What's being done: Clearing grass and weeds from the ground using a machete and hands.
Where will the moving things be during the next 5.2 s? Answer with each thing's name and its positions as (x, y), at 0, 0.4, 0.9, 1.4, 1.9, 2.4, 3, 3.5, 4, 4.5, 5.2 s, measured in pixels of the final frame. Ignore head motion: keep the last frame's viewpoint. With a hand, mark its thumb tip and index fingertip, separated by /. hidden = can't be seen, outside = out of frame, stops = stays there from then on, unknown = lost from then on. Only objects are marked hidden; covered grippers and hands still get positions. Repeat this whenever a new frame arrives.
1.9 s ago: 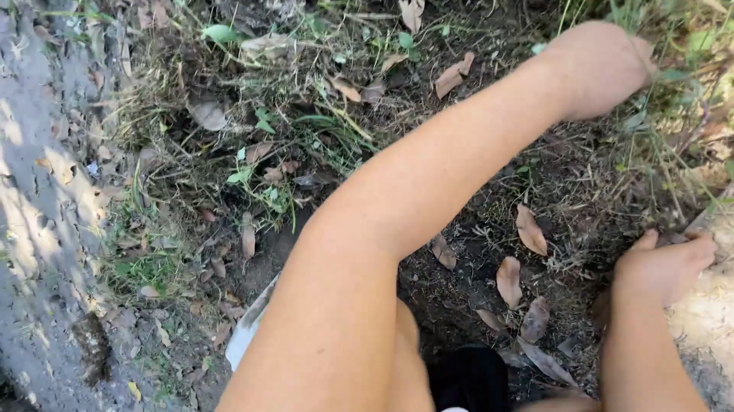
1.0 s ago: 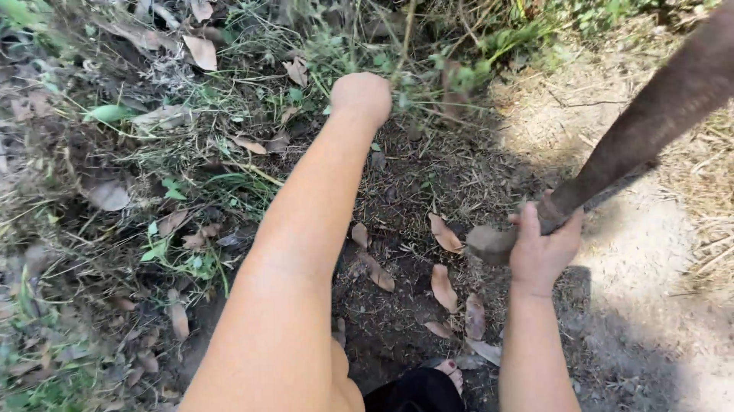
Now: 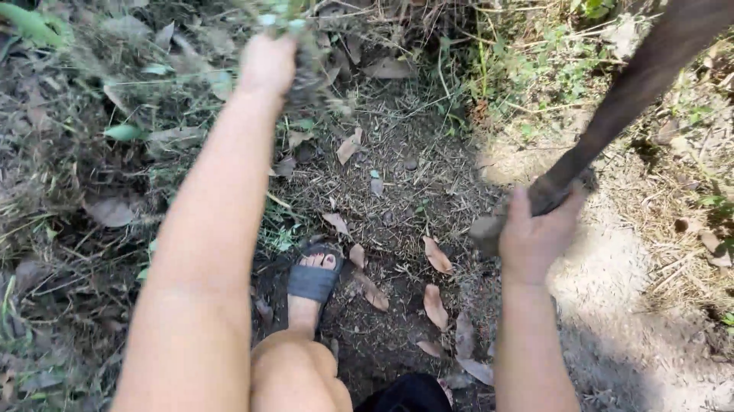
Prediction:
machete: (608, 124) (503, 174) (496, 214) (554, 181) (430, 145) (412, 126) (434, 127) (510, 194) (516, 129) (511, 215) (619, 190)
bunch of leafy weed stems: (470, 57) (428, 14) (488, 34) (477, 70) (327, 81) (324, 101) (264, 63) (400, 95) (256, 70) (422, 35) (468, 64)
left hand: (291, 41)/(298, 40) (427, 46)/(430, 67) (494, 99)/(491, 104) (456, 135)/(452, 128) (311, 134)/(300, 130) (323, 159)/(317, 148) (269, 115)/(261, 121) (444, 174)/(435, 127) (260, 133)/(244, 124) (446, 120)/(447, 113) (481, 136)/(478, 143)
right hand: (519, 180)/(544, 178) (468, 238)/(478, 236) (464, 261)/(477, 261) (482, 249)/(499, 252) (420, 222)/(437, 211) (411, 208)/(429, 193) (432, 212)/(449, 196) (473, 243)/(483, 246) (464, 228)/(486, 226) (474, 267)/(483, 266) (535, 262)/(548, 268)

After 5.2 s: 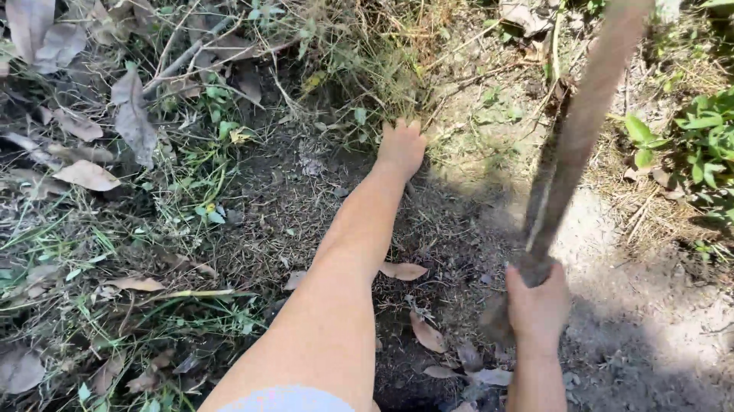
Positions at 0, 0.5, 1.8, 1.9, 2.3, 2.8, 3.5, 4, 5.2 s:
machete: (564, 172) (534, 189) (599, 163) (681, 242) (506, 226) (430, 167) (410, 227) (390, 171) (560, 179)
bunch of leafy weed stems: (373, 80) (362, 82) (368, 81) (388, 87) (350, 95) (334, 79) (312, 117) (285, 149) (254, 121)
left hand: (412, 145)/(413, 152) (399, 148)/(396, 149) (425, 171)/(417, 168) (444, 173)/(440, 170) (366, 156)/(366, 161) (341, 173)/(349, 177) (296, 188)/(295, 178) (308, 217)/(309, 206) (299, 178)/(279, 174)
right hand: (507, 270)/(522, 270) (491, 269)/(517, 259) (516, 268)/(536, 259) (597, 258)/(639, 256) (480, 285)/(491, 280) (424, 235)/(426, 236) (398, 293)/(404, 287) (405, 242)/(415, 226) (470, 262)/(491, 244)

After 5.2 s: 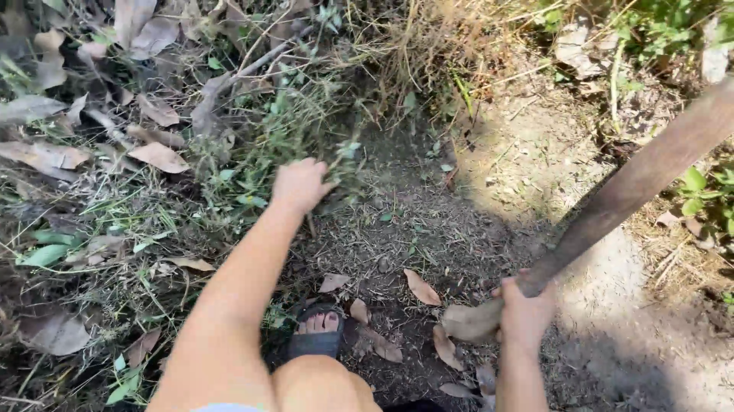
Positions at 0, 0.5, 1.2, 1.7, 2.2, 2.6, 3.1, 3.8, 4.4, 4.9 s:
machete: (599, 215) (549, 240) (417, 276) (492, 265) (520, 249) (532, 257) (475, 218) outside (638, 203) (610, 183)
bunch of leafy weed stems: (304, 126) (215, 126) (206, 139) (278, 194) (275, 143) (314, 144) (282, 127) stops
left hand: (340, 184)/(320, 179) (226, 168)/(211, 177) (233, 197)/(239, 182) (340, 295)/(352, 256) (339, 197)/(344, 159) (322, 176)/(320, 185) (416, 182)/(420, 157) (476, 173)/(499, 153) (486, 173)/(489, 147) (478, 129)/(491, 84)
right hand: (502, 284)/(523, 269) (477, 297)/(493, 290) (396, 355)/(399, 344) (423, 335)/(434, 324) (453, 320)/(464, 310) (471, 318)/(482, 303) (452, 302)/(461, 286) (697, 265)/(729, 264) (559, 271)/(572, 263) (542, 276)/(557, 261)

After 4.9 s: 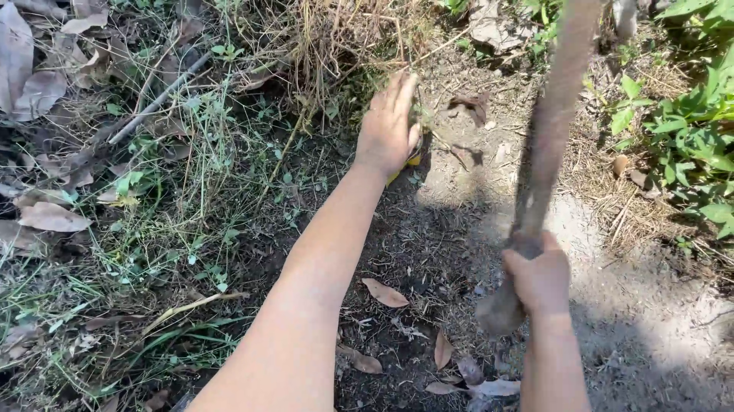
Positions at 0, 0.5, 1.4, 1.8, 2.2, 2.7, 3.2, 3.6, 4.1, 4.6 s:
machete: (545, 154) (422, 170) (555, 96) (507, 70) (392, 163) (481, 86) (298, 189) (251, 229) (379, 160) (387, 171)
tangled clump of dry weeds: (338, 40) (338, 40) (327, 7) (313, 31) (286, 35) (313, 22) (224, 66) outside (164, 51) (164, 51)
left hand: (409, 122)/(410, 75) (307, 174)/(296, 153) (341, 59)/outside (324, 113)/(315, 116) (270, 160)/(264, 167) (315, 89)/(302, 9) (226, 108)/(196, 119) (21, 148)/outside (317, 121)/(297, 87) (301, 143)/(301, 138)
right hand: (496, 259)/(511, 240) (428, 266)/(433, 242) (467, 176)/(485, 178) (434, 183)/(457, 163) (394, 234)/(410, 209) (420, 204)/(449, 179) (328, 260)/(325, 240) (260, 261)/(261, 235) (373, 230)/(380, 220) (381, 241)/(392, 222)

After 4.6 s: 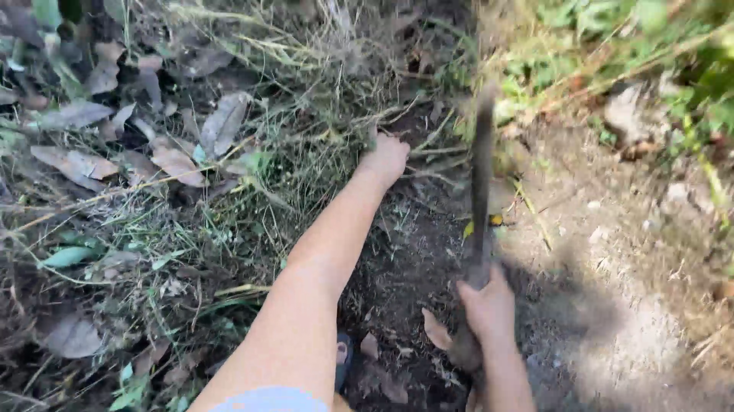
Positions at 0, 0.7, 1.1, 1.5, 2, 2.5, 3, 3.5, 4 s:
machete: (481, 217) (492, 246) (598, 203) (558, 266) (474, 327) (540, 232) (560, 193) (531, 170) (520, 174)
tangled clump of dry weeds: (315, 63) (315, 63) (315, 63) (190, 107) stops
left hand: (392, 164)/(392, 158) (372, 174)/(370, 182) (361, 183)/(360, 186) (231, 208)/(234, 207) (360, 198)/(357, 146) (487, 129)/(450, 99) (442, 154)/(449, 149) (401, 181)/(408, 176) (394, 195)/(398, 196)
right hand: (458, 284)/(470, 268) (472, 321)/(483, 317) (500, 309)/(518, 307) (513, 345)/(522, 339) (449, 326)/(466, 326) (493, 317)/(505, 312) (499, 310)/(519, 307) (483, 283)/(502, 270) (487, 284)/(504, 270)

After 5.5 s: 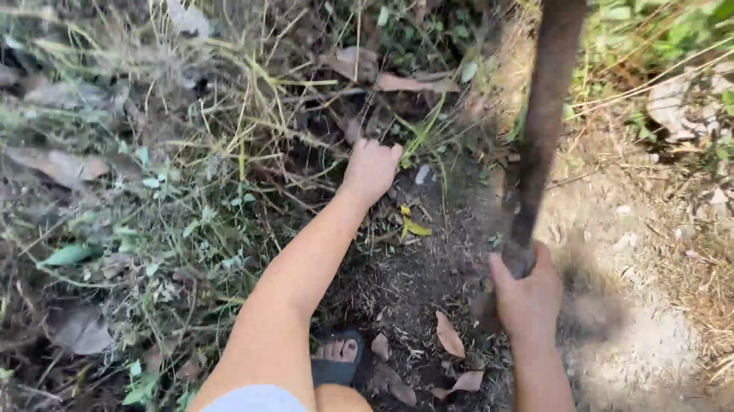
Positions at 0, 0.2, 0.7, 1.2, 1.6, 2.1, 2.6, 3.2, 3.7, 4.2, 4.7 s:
machete: (537, 154) (550, 155) (593, 166) (519, 174) (469, 220) (470, 222) (469, 161) (474, 269) (430, 280) (437, 180) (455, 182)
left hand: (386, 160)/(391, 162) (384, 164)/(388, 167) (317, 222)/(320, 226) (451, 162)/(416, 108) (353, 226)/(381, 206) (411, 119)/(389, 65) (371, 208)/(360, 201) (400, 226)/(401, 188) (415, 282)/(406, 275) (379, 307)/(370, 305) (386, 305)/(379, 302)
right hand: (489, 254)/(508, 250) (482, 248)/(493, 246) (479, 262)/(498, 259) (486, 288)/(503, 286) (474, 304)/(485, 288) (462, 293)/(473, 283) (449, 251)/(465, 242) (441, 322)/(456, 328) (437, 324)/(441, 296) (396, 238)/(405, 223) (416, 226)/(428, 210)

